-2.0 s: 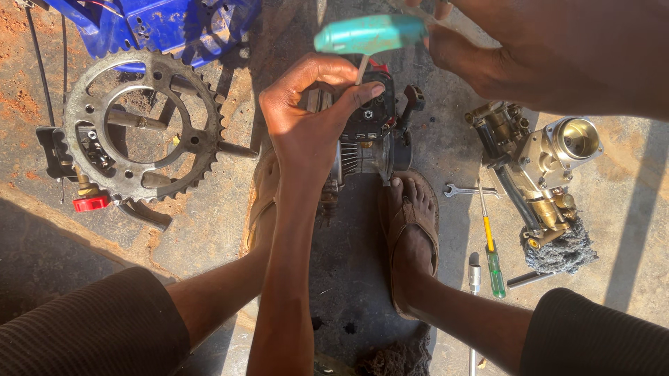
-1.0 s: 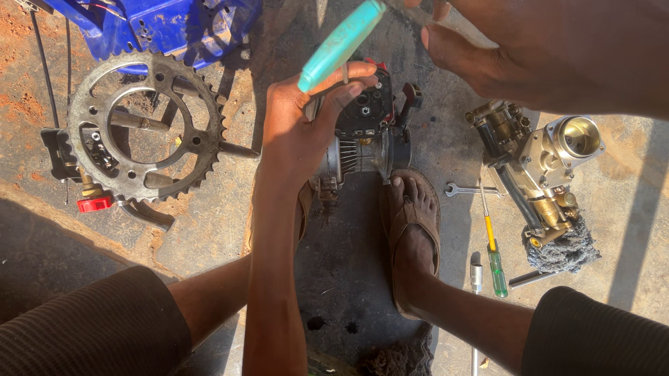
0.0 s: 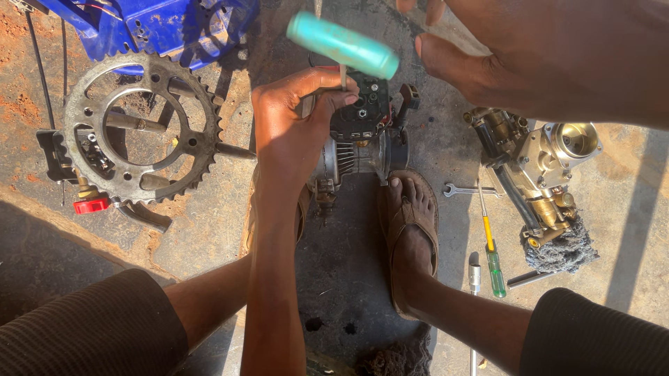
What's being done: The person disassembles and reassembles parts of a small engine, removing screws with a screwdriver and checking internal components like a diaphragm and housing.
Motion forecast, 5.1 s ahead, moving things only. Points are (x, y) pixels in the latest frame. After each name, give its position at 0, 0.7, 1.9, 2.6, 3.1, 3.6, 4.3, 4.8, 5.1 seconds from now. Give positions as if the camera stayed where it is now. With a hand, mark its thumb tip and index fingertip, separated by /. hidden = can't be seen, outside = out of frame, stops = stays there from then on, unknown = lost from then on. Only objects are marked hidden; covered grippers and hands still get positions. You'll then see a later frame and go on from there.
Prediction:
teal T-handle wrench: (343, 48) (357, 44) (397, 24) (401, 52) (385, 59) (403, 39) (372, 55) (345, 67) (356, 66)
left hand: (341, 96)/(354, 83) (351, 108)/(348, 79) (379, 85)/(385, 70) (405, 81)/(388, 73) (411, 85)/(394, 77) (393, 79)/(388, 71) (366, 82)/(392, 67) (390, 93)/(391, 72) (367, 95)/(383, 78)
right hand: (453, 70)/(446, 23) (390, 57)/(369, 37) (433, 60)/(441, 33) (502, 28)/(516, 6) (501, 32)/(507, 8) (502, 35)/(503, 8) (506, 38)/(498, 6) unknown

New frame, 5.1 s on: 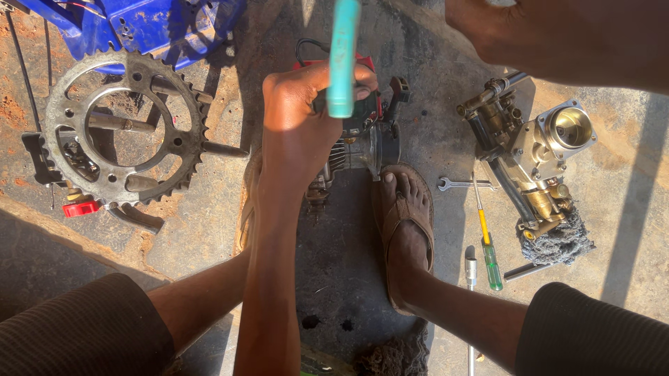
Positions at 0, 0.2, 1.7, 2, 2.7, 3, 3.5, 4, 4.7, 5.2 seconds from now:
teal T-handle wrench: (343, 59) (356, 41) (292, 36) (157, 39) (227, 38) (237, 38) (296, 52) (325, 20) outside outside
black carburetor and air filter housing: (360, 109) (360, 109) (347, 96) (380, 81) (442, 129) (441, 139) (431, 136) (385, 50) (367, 47) (377, 56)
left hand: (356, 89)/(371, 71) (369, 82)/(365, 70) (339, 60)/(330, 59) (277, 36)/(266, 39) (321, 50)/(318, 56) (334, 55)/(326, 59) (317, 57)/(326, 53) (359, 73)/(362, 64) (337, 61)/(354, 58) (350, 54)/(366, 57)
right hand: (505, 26)/outside (456, 70)/(444, 4) (350, 145)/(343, 74) (397, 132)/(385, 62) (471, 138)/(440, 105) (473, 125)/(433, 115) (467, 123)/(426, 106) (403, 56)/(391, 2) (367, 56)/(361, 5) (396, 58)/(384, 25)

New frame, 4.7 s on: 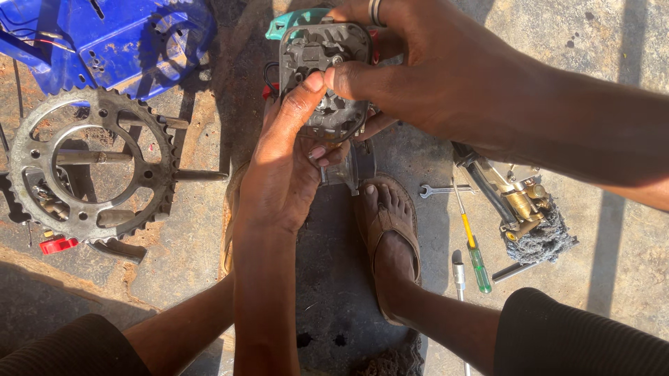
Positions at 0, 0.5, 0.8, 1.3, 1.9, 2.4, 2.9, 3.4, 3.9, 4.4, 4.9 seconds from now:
teal T-handle wrench: (291, 24) (306, 24) (324, 28) (331, 41) (320, 64) (285, 58) (215, 54) (201, 59) (228, 55) (398, 72) (416, 70)
black carburetor and air filter housing: (325, 79) (338, 86) (356, 88) (369, 107) (436, 150) (466, 237) (454, 240) (443, 247) (437, 231) (443, 233) (443, 233)
small engine with red cover: (343, 162) (343, 162) (343, 162) (343, 162) (343, 162) (343, 162) (343, 162) (343, 162) (343, 162) (343, 162) (324, 142)
left hand: (306, 85)/(325, 78) (317, 78)/(337, 75) (299, 73)/(340, 88) (339, 105)/(350, 97) (344, 102)/(344, 106) (308, 88)/(316, 100) (248, 80)/(255, 100) (241, 83)/(246, 100) (243, 84)/(263, 77) (397, 129)/(402, 103) (330, 87)/(325, 60)
right hand: (334, 79)/(328, 27) (363, 79)/(351, 45) (380, 87)/(368, 48) (388, 109)/(372, 73) (435, 155)/(424, 115) (466, 246)/(451, 205) (471, 259)/(453, 215) (467, 250)/(436, 226) (457, 232)/(436, 205) (406, 63)/(395, 74) (417, 69)/(406, 47)

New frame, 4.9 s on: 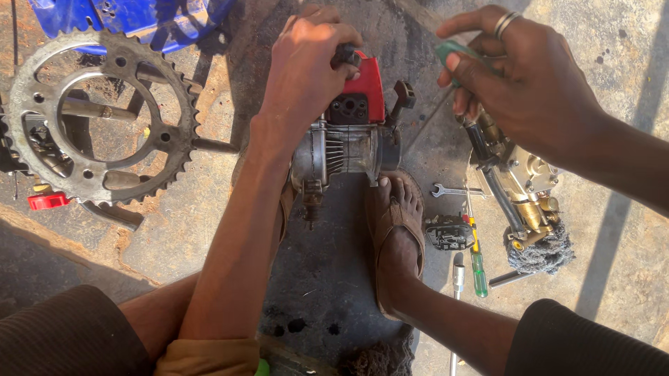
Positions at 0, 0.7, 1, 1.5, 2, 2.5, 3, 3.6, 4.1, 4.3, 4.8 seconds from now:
teal T-handle wrench: (456, 61) (437, 48) (434, 50) (390, 101) (449, 87) (532, 296) (505, 292) (505, 304) stops
small engine with red cover: (345, 127) (342, 129) (342, 128) (339, 130) (342, 132) (351, 139) (384, 149) (373, 127) (398, 106) stops
green and yellow screwdriver: (476, 242) (476, 242) (476, 242) (476, 242) (476, 242) (476, 242) (476, 242) (503, 244) (520, 159) (501, 147) (471, 144)
left hand: (354, 70)/(353, 41) (344, 54)/(348, 35) (346, 54)/(350, 36) (346, 57)/(351, 37) (356, 72)/(346, 39) (379, 76)/(371, 66) (426, 125)/(420, 113) (429, 126)/(438, 115) (512, 208)/(524, 190) (502, 170)/(492, 146) (421, 141)/(451, 127)
right hand: (455, 60)/(445, 35) (428, 59)/(428, 24) (426, 58)/(422, 23) (383, 123)/(376, 83) (445, 102)/(436, 77) (524, 292)/(525, 285) (483, 303)/(484, 292) (482, 298)/(486, 281) (491, 215)/(489, 207) (473, 213)/(468, 204) (499, 196)/(511, 174)

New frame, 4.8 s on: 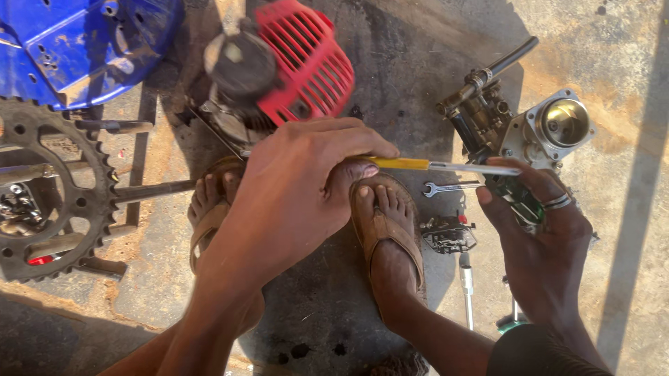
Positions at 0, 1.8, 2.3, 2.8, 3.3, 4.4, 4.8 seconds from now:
small engine with red cover: (274, 78) (274, 78) (314, 92) (334, 111) (333, 123) (329, 132) (329, 132)
green and yellow screwdriver: (418, 164) (426, 191) (443, 188) (496, 176) (475, 215) (476, 172) (461, 187)
left hand: (357, 170)/(389, 149) (281, 1)/outside (334, 42)/(332, 32) (363, 130)/(382, 113) (391, 180)/(369, 148) (383, 177)/(372, 142) (379, 177)/(373, 143)
right hand: (483, 200)/(497, 172) (443, 230)/(429, 218) (451, 227)/(438, 215) (490, 224)/(489, 202) (485, 255)/(489, 224) (499, 200)/(494, 182) (474, 215)/(474, 197)

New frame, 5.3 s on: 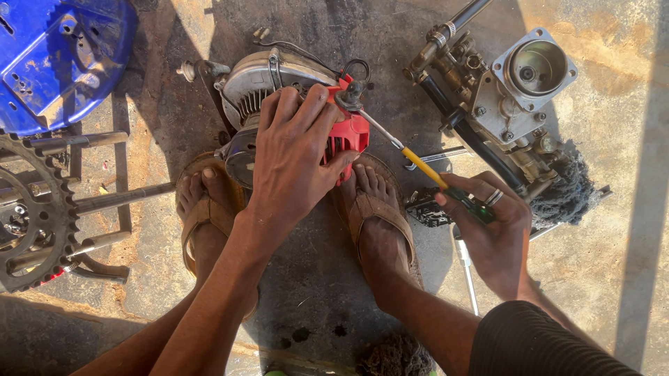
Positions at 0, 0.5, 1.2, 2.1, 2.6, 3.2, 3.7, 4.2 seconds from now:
small engine with red cover: (293, 117) (291, 117) (288, 114) (288, 113) (287, 112) (292, 108) (295, 104) (296, 102)
green and yellow screwdriver: (426, 170) (402, 184) (412, 168) (416, 172) (423, 157) (400, 156) (434, 132) (421, 152)
left hand: (354, 159)/(337, 115) (351, 161)/(333, 114) (346, 153)/(335, 109) (348, 146)/(339, 97) (344, 141)/(342, 93) (344, 135)/(349, 85) (345, 140)/(347, 93) (343, 142)/(347, 93)
right hand: (439, 201)/(442, 178) (407, 216)/(411, 200) (420, 197)/(427, 177) (425, 211)/(425, 182) (447, 201)/(446, 170) (404, 193)/(408, 168) (466, 169)/(460, 147) (436, 185)/(435, 164)

